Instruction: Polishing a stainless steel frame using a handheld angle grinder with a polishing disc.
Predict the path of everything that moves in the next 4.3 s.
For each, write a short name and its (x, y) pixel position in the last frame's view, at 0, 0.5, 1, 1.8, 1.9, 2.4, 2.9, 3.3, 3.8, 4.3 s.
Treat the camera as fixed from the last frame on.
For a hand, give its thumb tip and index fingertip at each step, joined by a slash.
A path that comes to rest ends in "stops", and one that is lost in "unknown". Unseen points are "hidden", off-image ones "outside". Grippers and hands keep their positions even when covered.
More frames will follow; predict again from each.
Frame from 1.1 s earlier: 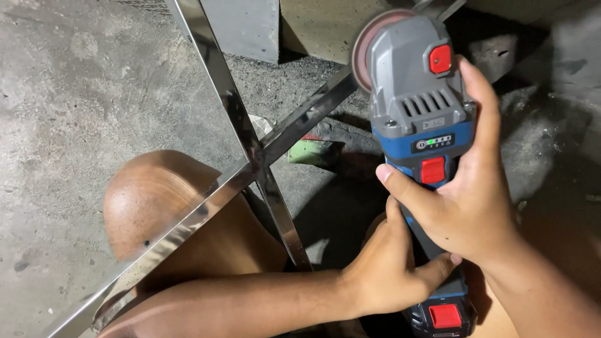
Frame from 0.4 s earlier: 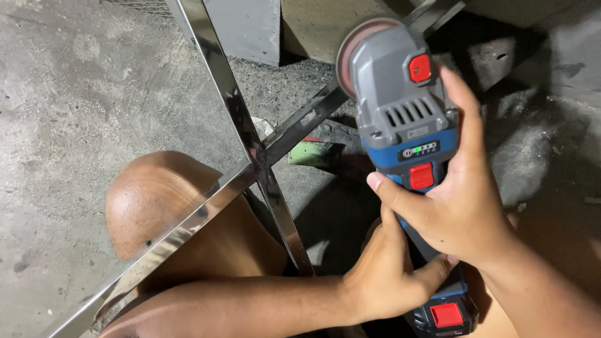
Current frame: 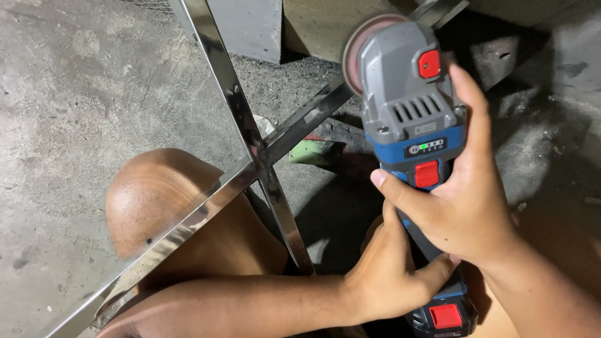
blue and grey cordless angle grinder: (419, 159) (421, 160) (424, 166) (419, 165) (416, 168) (414, 169) (428, 170) (414, 167) (397, 182) (388, 195)
left hand: (450, 259)/(419, 190) (448, 262)/(420, 193) (446, 268)/(422, 196) (446, 263)/(419, 192) (444, 265)/(418, 193) (444, 265)/(418, 193) (447, 278)/(430, 194) (444, 274)/(423, 192) (441, 276)/(411, 198) (436, 286)/(405, 207)
right hand: (386, 182)/(447, 71) (387, 183)/(452, 75) (392, 187)/(454, 77) (386, 186)/(448, 78) (383, 189)/(443, 81) (381, 190)/(441, 81) (442, 165)/(417, 126) (418, 157)/(412, 120) (396, 174)/(385, 139) (389, 188)/(375, 136)

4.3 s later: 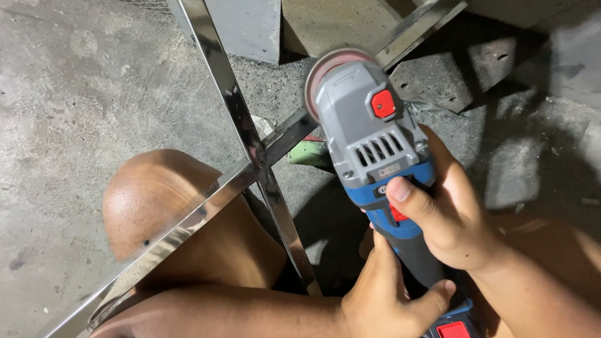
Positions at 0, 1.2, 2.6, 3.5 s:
blue and grey cordless angle grinder: (392, 196) (413, 179) (407, 188) (419, 175)
left hand: (439, 289)/(408, 208) (450, 284)/(419, 195) (452, 289)/(422, 202) (458, 282)/(429, 195)
right hand: (394, 190)/(379, 137) (423, 167)/(402, 137) (420, 174)/(394, 138) (438, 159)/(406, 137)

